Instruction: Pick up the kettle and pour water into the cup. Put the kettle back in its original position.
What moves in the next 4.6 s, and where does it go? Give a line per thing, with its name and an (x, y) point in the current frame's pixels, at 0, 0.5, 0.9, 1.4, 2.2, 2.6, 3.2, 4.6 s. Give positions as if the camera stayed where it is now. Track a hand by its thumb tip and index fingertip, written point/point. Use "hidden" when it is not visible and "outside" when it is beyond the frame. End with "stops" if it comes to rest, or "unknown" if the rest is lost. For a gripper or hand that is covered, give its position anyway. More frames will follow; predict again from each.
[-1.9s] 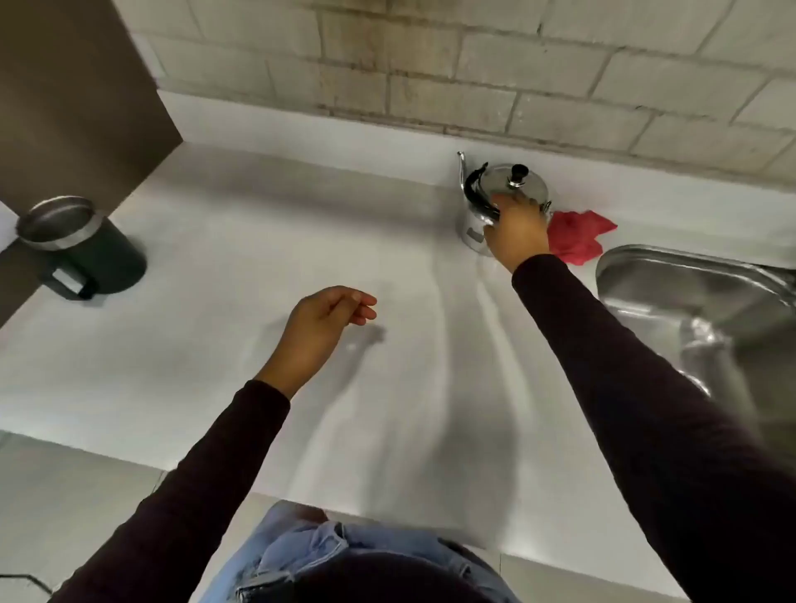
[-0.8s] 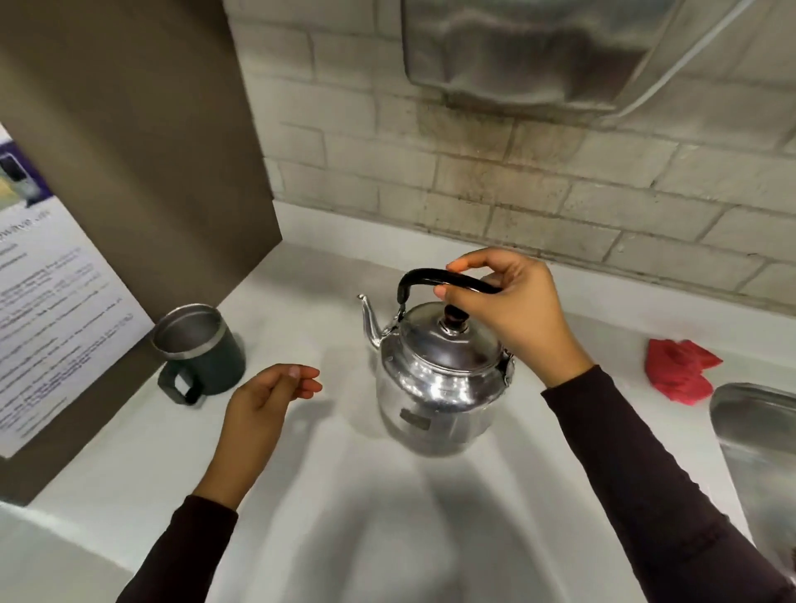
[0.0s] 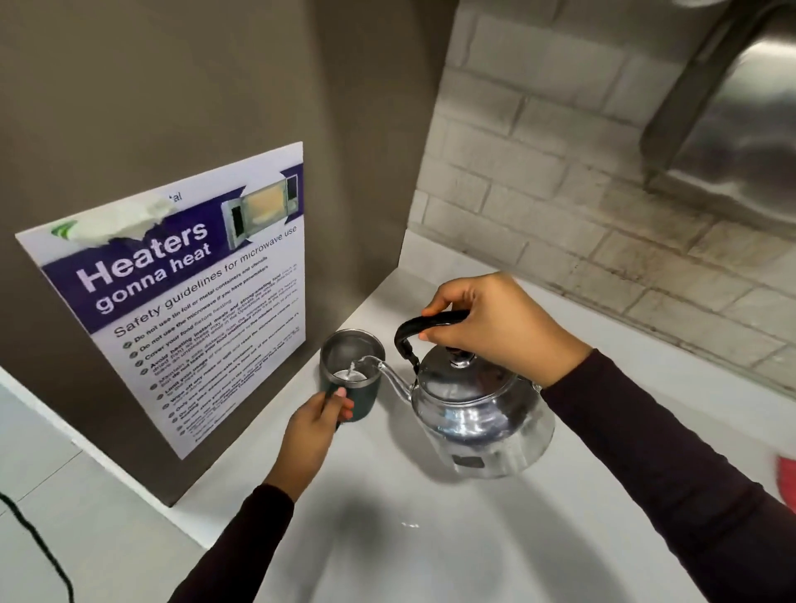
silver kettle with black handle: (480, 408) (485, 397) (487, 394) (497, 394) (507, 392) (510, 388) (519, 449) (754, 462)
left hand: (339, 389)/(352, 409) (338, 387)/(337, 421) (339, 386)/(337, 423) (339, 385)/(337, 423) (339, 385)/(336, 423) (340, 385)/(335, 422) (312, 387)/(320, 403) (676, 508)/(689, 544)
right hand: (418, 333)/(424, 322) (408, 317)/(411, 307) (401, 313)/(405, 301) (403, 313)/(407, 301) (402, 308)/(408, 293) (400, 301)/(409, 283) (518, 354)/(548, 361) outside

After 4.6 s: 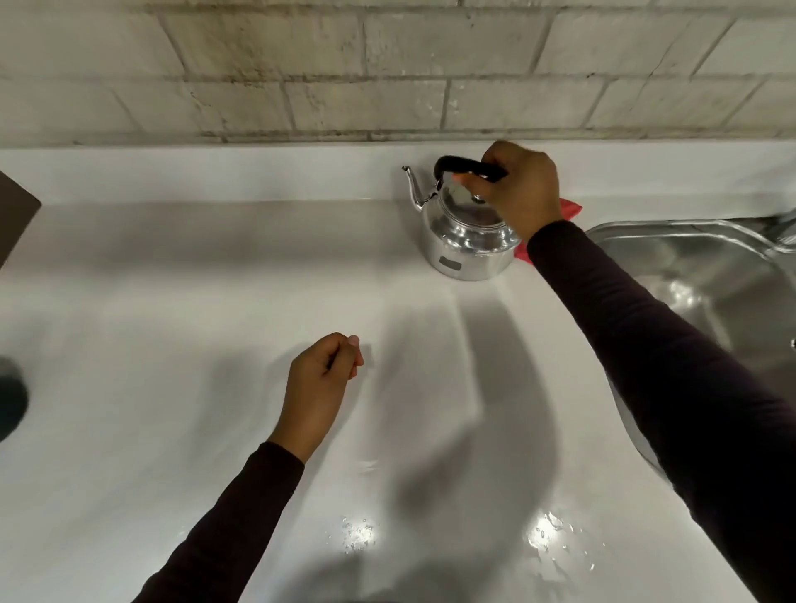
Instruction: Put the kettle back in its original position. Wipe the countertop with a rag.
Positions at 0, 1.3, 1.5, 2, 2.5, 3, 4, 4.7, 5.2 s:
dark green metal mug: (7, 400) (7, 400) (7, 400) (7, 400) outside outside outside outside outside
red rag: (562, 214) (457, 340) (368, 365) (169, 390) (115, 396) (115, 323) outside (149, 392) (151, 388)
left hand: (349, 337)/(356, 369) (259, 386)/(266, 421) (169, 403)/(181, 437) outside outside outside outside outside outside
right hand: (457, 176)/(484, 182) (431, 363)/(440, 356) (326, 396)/(329, 381) (94, 440)/(108, 416) (3, 472)/(56, 397) (40, 358)/(47, 316) outside (82, 437)/(74, 406) (74, 432)/(76, 399)

